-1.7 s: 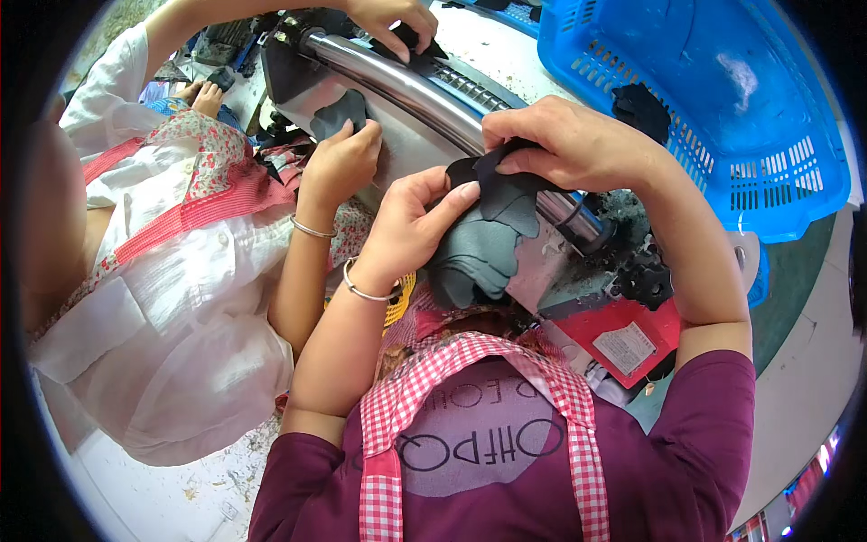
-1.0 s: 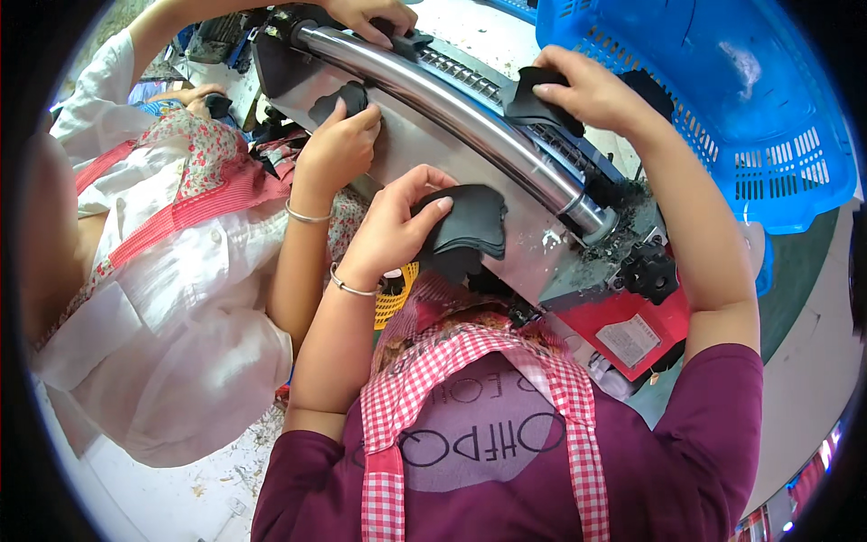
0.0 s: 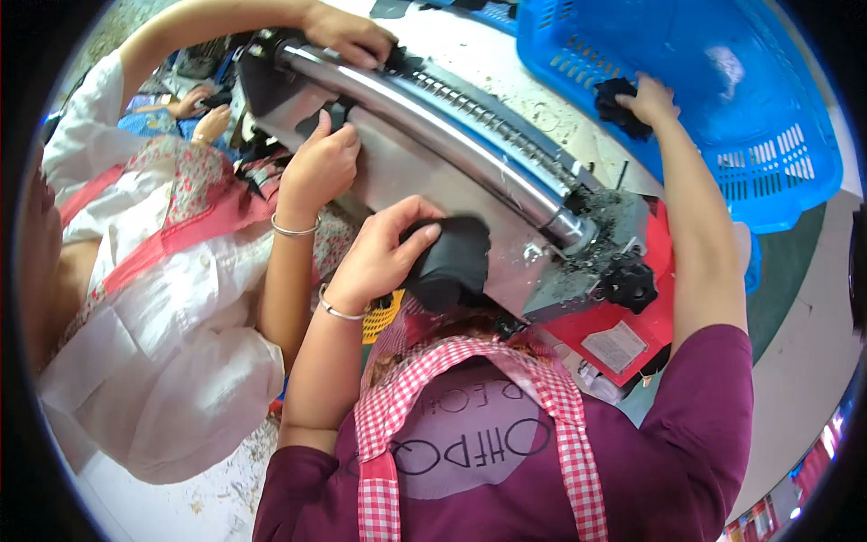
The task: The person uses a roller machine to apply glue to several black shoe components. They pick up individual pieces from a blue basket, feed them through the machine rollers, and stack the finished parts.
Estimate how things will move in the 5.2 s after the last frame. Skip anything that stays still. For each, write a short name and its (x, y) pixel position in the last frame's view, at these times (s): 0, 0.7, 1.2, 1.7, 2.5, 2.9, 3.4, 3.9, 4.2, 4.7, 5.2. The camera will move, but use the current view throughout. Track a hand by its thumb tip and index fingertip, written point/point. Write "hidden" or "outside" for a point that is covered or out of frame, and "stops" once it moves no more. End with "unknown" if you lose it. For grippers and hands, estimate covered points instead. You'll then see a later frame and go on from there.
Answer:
stack of black shoe pieces: (448, 260) (445, 229) (456, 230) (445, 249) (455, 246) (461, 231) (452, 238) (467, 272) (468, 230) (461, 240) (459, 239)
black shoe piece: hidden hidden hidden hidden hidden hidden hidden hidden hidden (573, 97) (698, 170)
left hand: (434, 231)/(437, 223) (432, 196)/(430, 186) (447, 186)/(429, 187) (432, 227)/(427, 214) (460, 212)/(445, 222) (467, 198)/(437, 206) (458, 199)/(442, 213) (456, 251)/(451, 259) (463, 204)/(452, 209) (438, 227)/(433, 230) (463, 220)/(466, 210)
right hand: (616, 91)/(627, 81) (517, 119)/(493, 107) (489, 135)/(494, 136) (596, 68)/(587, 53) (488, 147)/(492, 145) (522, 89)/(505, 90) (506, 146)/(506, 130) (635, 102)/(657, 74) (501, 145)/(500, 145) (562, 81)/(566, 85) (521, 132)/(535, 130)

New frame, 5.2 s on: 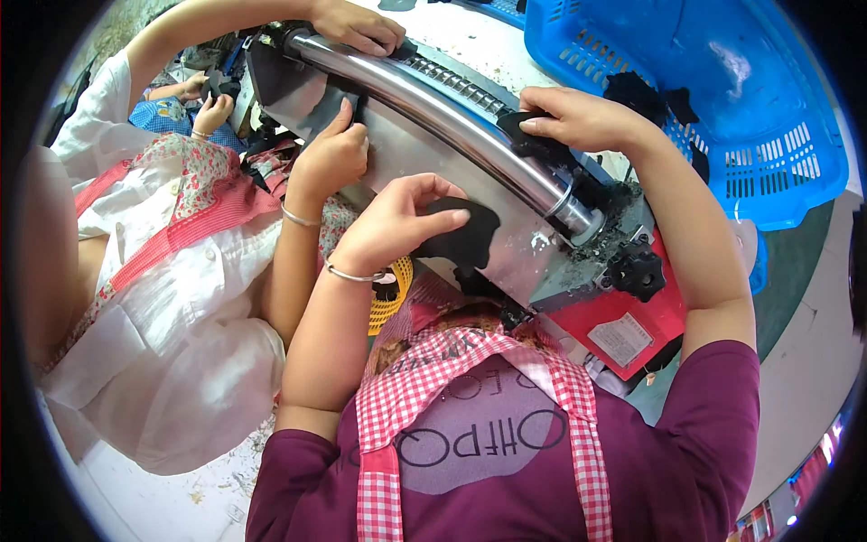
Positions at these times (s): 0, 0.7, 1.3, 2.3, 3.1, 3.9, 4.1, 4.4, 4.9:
stack of black shoe pieces: (458, 232) (460, 242) (476, 209) (476, 240) (464, 242) (478, 226) (485, 214) (485, 208) hidden
left hand: (462, 212)/(464, 203) (444, 230)/(452, 209) (453, 180)/(448, 192) (457, 220)/(440, 230) (450, 220)/(441, 228) (462, 205)/(452, 216) (475, 189)/(452, 208) (478, 186)/(478, 186) (476, 197)/(469, 199)
right hand: (521, 125)/(534, 123) (589, 52)/(588, 53) (505, 153)/(513, 144) (510, 147)/(516, 152) (650, 72)/(644, 79) (535, 105)/(532, 105) (543, 96)/(529, 102) (522, 147)/(506, 134) (521, 140)/(518, 123)

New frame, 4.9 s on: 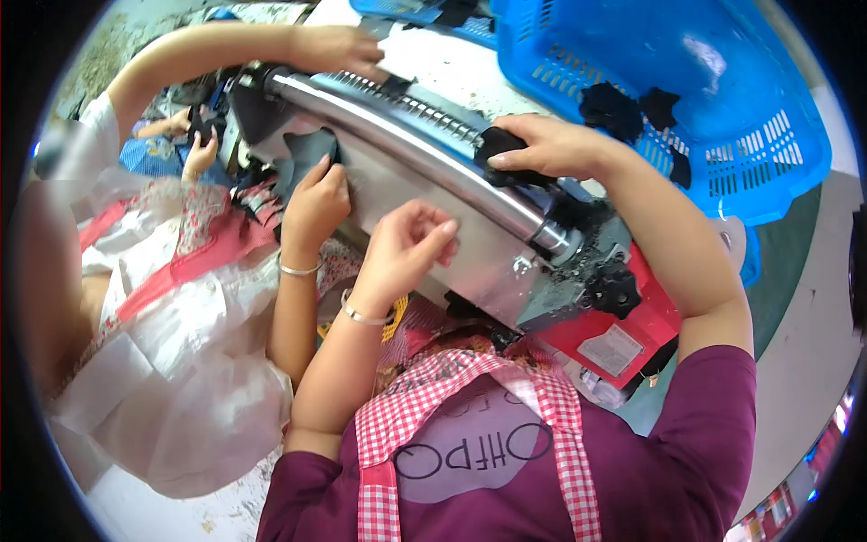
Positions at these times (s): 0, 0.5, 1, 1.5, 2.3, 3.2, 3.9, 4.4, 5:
black shoe piece: (658, 107) (658, 107) (658, 107) (658, 107) (658, 107) (646, 116) (645, 105) (612, 117) hidden
left hand: (451, 224)/(446, 227) (435, 271)/(434, 266) (435, 270)/(434, 266) (432, 275)/(431, 269) (430, 273)/(431, 270) (425, 266)/(424, 268) stops
right hand: (491, 164)/(489, 147) (611, 103)/(620, 87) (614, 99)/(620, 85) (611, 100)/(614, 93) (520, 142)/(516, 142) (640, 134)/(658, 133) (647, 123)/(659, 120) (621, 137)/(606, 120) (655, 175)/(670, 169)

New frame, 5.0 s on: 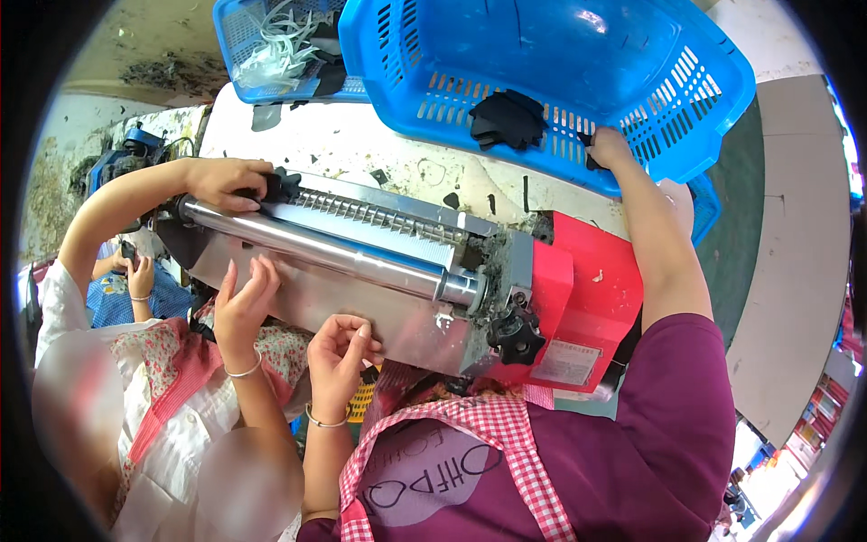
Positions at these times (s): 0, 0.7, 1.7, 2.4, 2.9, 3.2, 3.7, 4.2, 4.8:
stack of black shoe pieces: hidden hidden (436, 329) (431, 328) (435, 327) (437, 332) (425, 347) (408, 376) (389, 390)
black shoe piece: (593, 150) (511, 78) hidden hidden hidden hidden hidden hidden hidden
left hand: (365, 327)/(366, 328) (370, 337)/(372, 335) (430, 340)/(422, 311) (429, 341)/(420, 313) (429, 344)/(417, 318) (428, 345)/(423, 323) (419, 356)/(418, 338) (403, 382)/(406, 370) (362, 389)/(377, 373)
right hand: (581, 149)/(596, 137) (525, 86)/(529, 82) (455, 365)/(454, 352) (440, 330)/(445, 325) (447, 328)/(455, 320) (445, 337)/(449, 322) (438, 353)/(443, 337) (457, 350)/(461, 336) (408, 413)/(411, 410)

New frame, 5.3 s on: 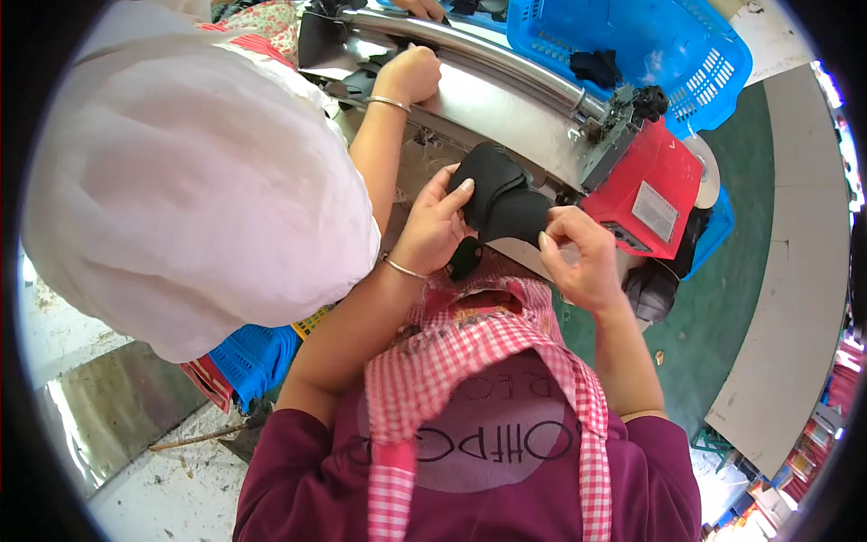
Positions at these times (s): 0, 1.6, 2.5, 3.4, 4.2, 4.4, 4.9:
stack of black shoe pieces: (493, 190) (456, 164) (457, 145) (517, 168) (503, 157) (502, 146) (499, 154)
left hand: (467, 179)/(475, 167) (437, 92)/(448, 79) (467, 137)/(459, 105) (501, 154)/(511, 140) (488, 140)/(484, 154) (486, 129)/(475, 144) (488, 134)/(478, 143)
right hand: (547, 234)/(556, 239) (444, 123)/(441, 65) (459, 97)/(473, 103) (533, 65)/(561, 67) (528, 55)/(525, 57) (520, 76)/(508, 80) (536, 63)/(530, 60)

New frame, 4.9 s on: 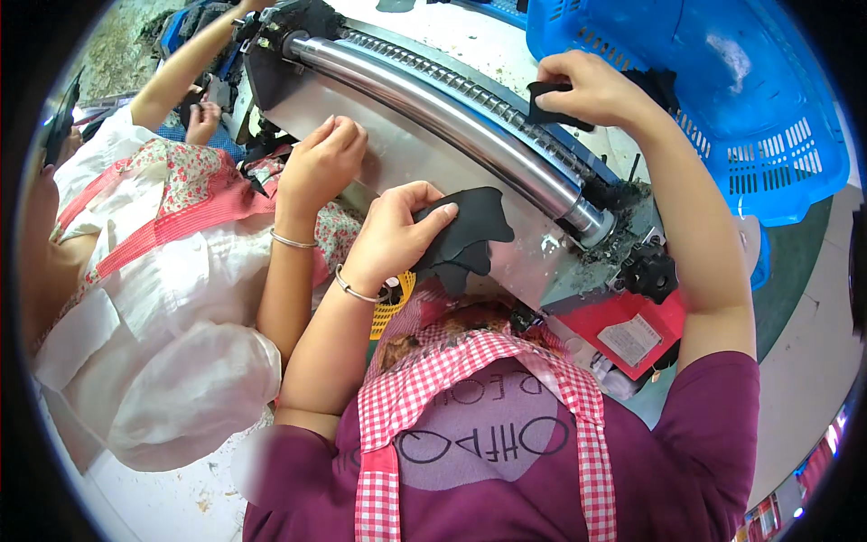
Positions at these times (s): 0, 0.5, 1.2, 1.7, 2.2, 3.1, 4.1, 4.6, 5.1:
stack of black shoe pieces: (463, 234) (478, 221) (480, 206) (472, 222) (465, 222) (485, 207) (470, 226) (487, 208) (489, 206)
bunch of glued black shoe pieces: (555, 106) (537, 129) (550, 129) (547, 83) (550, 92) (543, 89) (550, 97) (531, 117) (538, 123)
left hand: (452, 210)/(444, 212) (471, 201)/(474, 182) (473, 177)/(462, 172) (467, 192)/(446, 196) (452, 199)/(450, 189) (469, 179)/(448, 184) (462, 196)/(459, 190) (483, 168)/(462, 167) (473, 169)/(457, 170)
right hand: (543, 104)/(540, 91) (529, 121)/(529, 114) (531, 127)/(525, 112) (542, 76)/(522, 70) (545, 81)/(540, 66) (539, 84)/(515, 76) (543, 94)/(524, 78) (526, 123)/(512, 107) (534, 116)/(518, 98)

